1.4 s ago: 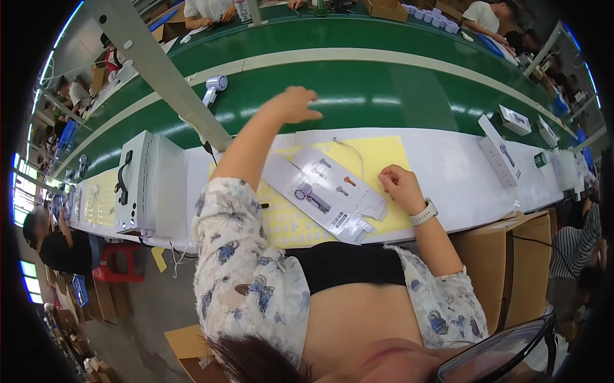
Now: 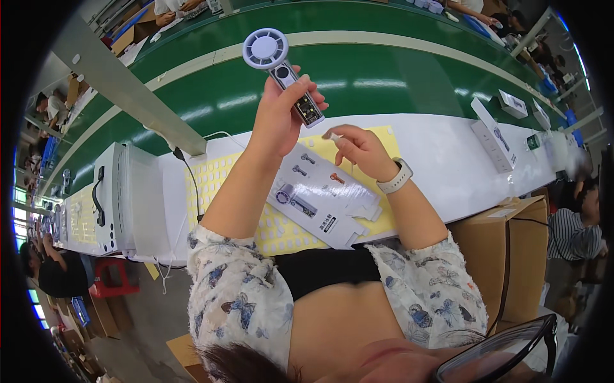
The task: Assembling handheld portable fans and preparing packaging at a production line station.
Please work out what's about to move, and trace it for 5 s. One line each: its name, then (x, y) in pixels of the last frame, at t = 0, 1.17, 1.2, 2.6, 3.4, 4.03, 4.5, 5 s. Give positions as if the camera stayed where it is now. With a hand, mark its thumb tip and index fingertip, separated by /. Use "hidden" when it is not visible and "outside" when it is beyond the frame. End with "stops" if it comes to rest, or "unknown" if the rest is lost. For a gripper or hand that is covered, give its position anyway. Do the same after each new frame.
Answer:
lavender handheld fan: (283, 75) (299, 81) (298, 81) (354, 109) (387, 108) (419, 106) (446, 115) (441, 110)
white charging cable: (345, 153) (334, 167) (335, 167) hidden hidden (356, 128) stops
left hand: (304, 79)/(298, 70) (327, 102)/(309, 76) (325, 101)/(308, 77) (350, 141)/(349, 110) (376, 148)/(370, 108) (380, 167)/(384, 135) (378, 165)/(389, 120) (389, 181)/(392, 120)
right hand: (336, 138)/(333, 144) (326, 133)/(317, 142) (326, 133)/(317, 142) (344, 128)/(342, 95) (372, 136)/(364, 97) (437, 117)/(420, 73) (459, 101)/(424, 71) (460, 105)/(421, 75)

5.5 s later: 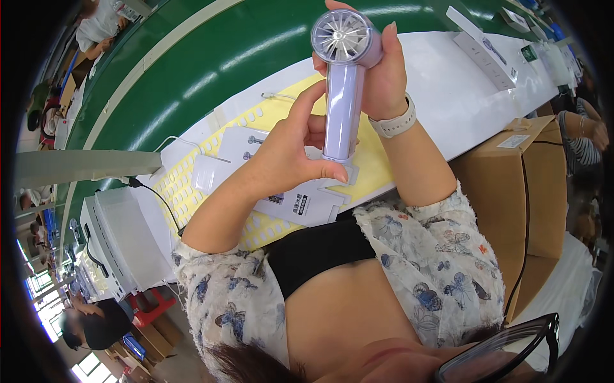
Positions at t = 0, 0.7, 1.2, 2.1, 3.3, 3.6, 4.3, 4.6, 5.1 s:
lavender handheld fan: (344, 77) (336, 68) (481, 108) (445, 47) (470, 68) stops
white printed fan box: (288, 187) (288, 187) (288, 187) (288, 187) (288, 187) (245, 153) (269, 138) (228, 141) (245, 140)
left hand: (353, 184)/(328, 86) (332, 143)/(342, 88) (328, 118)/(332, 99) (340, 125)/(344, 109) (344, 138)/(338, 121) (323, 100)/(319, 87) (297, 83)/(291, 72) (294, 83)/(288, 76) (317, 113)/(301, 56)
right hand: (394, 21)/(336, 6) (360, 27)/(325, 15) (464, 106)/(438, 10) (438, 62)/(449, 25) (365, 88)/(362, 80) (358, 107)/(352, 98) (330, 139)/(328, 115) (328, 139)/(326, 117) (358, 102)/(359, 89)

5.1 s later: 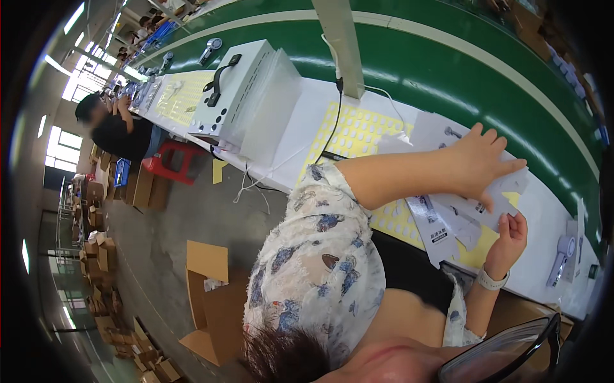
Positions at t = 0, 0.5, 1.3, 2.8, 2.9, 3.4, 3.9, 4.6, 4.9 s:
white printed fan box: (456, 168) (461, 172) (498, 184) (498, 207) (498, 205) (490, 207) (483, 210) (487, 198) (487, 198)
left hand: (491, 199)/(518, 161) (480, 221)/(521, 167) (502, 215)/(539, 187) (484, 240)/(527, 205) (484, 240)/(527, 204) (482, 241)/(527, 197) (474, 239)/(522, 203) (480, 238)/(517, 180) (479, 235)/(518, 179)
right hand: (504, 216)/(510, 208) (513, 218)/(518, 209) (526, 226)/(533, 212) (514, 235)/(541, 214) (517, 234)/(546, 211) (492, 231)/(515, 216) (487, 223)/(514, 196) (494, 217)/(522, 197) (493, 214)/(520, 196)

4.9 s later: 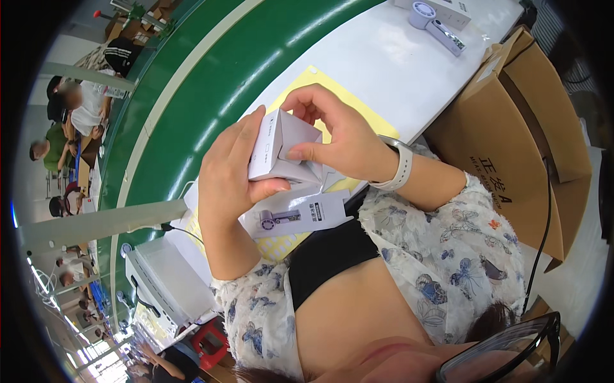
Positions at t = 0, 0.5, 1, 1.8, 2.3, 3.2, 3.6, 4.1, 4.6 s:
white printed fan box: (283, 148) (278, 148) (287, 140) (296, 144) (297, 136) (289, 164) (282, 151) (289, 127) (381, 15)
left hand: (299, 192)/(261, 112) (294, 195)/(247, 115) (287, 184)/(261, 106) (301, 190)/(270, 107) (298, 189)/(264, 102) (293, 210)/(278, 129) (286, 200)/(262, 123) (272, 179)/(246, 116) (264, 155)/(248, 108)
right hand: (292, 157)/(286, 110) (287, 162)/(276, 122) (303, 146)/(294, 113) (300, 146)/(295, 119) (307, 121)/(294, 109) (320, 141)/(301, 140) (309, 162)/(287, 118) (318, 151)/(307, 67) (423, 29)/(428, 27)

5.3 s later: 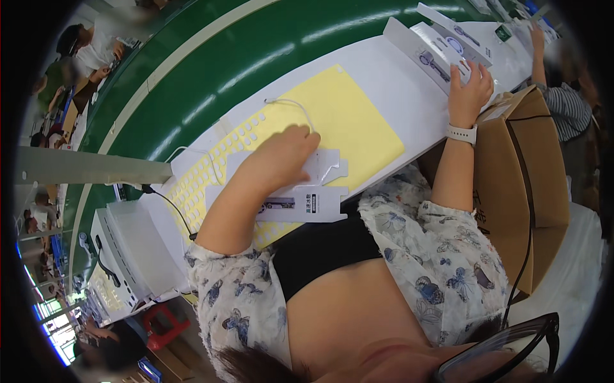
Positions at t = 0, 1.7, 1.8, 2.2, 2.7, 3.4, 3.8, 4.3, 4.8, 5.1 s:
white printed fan box: (283, 190) (324, 124) (329, 121) (336, 96) (314, 101) (306, 117) (313, 181) (306, 160) (294, 176) (304, 159)
left hand: (305, 178)/(308, 152) (300, 156)/(297, 86) (299, 157)/(297, 88) (307, 142)/(297, 71) (320, 136)/(309, 70) (328, 161)/(331, 110) (341, 221)/(349, 171) (341, 199)/(353, 139) (334, 196)/(344, 118) (327, 192)/(345, 113)
right hand: (455, 68)/(467, 60) (330, 133)/(331, 120) (331, 132)/(332, 119) (343, 113)/(347, 115) (344, 108)/(350, 106) (398, 98)/(379, 69) (400, 110)/(348, 92) (384, 110)/(394, 79) (364, 139)/(360, 92) (340, 141)/(340, 100)

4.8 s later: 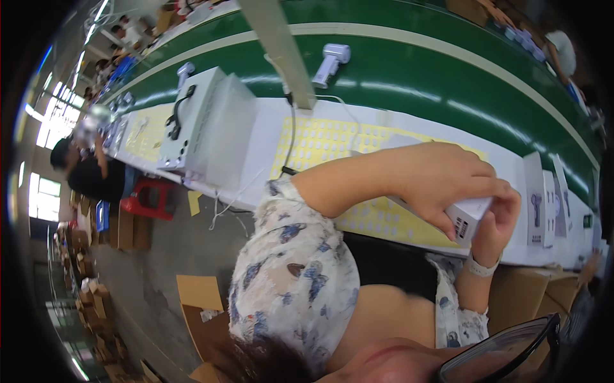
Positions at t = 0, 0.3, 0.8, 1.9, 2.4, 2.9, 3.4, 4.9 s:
white printed fan box: (539, 203) (539, 203) (539, 203) (539, 203) (539, 203) (539, 203) (539, 203) (538, 189)
white printed fan box: (456, 201) (451, 198) (456, 206) (469, 192) (470, 190) (472, 195) (476, 191) hidden
left hand: (449, 233)/(497, 195) (441, 228)/(492, 192) (433, 232)/(487, 185) (447, 221)/(482, 160) (451, 219)/(483, 159) (447, 227)/(493, 169) (447, 215)/(490, 162) (429, 110)/(433, 98)
right hand: (487, 215)/(501, 188) (467, 205)/(484, 181) (460, 215)/(469, 181) (474, 200)/(486, 178) (473, 195)/(484, 175) (472, 195)/(484, 176) (468, 204)/(490, 173) (521, 190)/(527, 181)

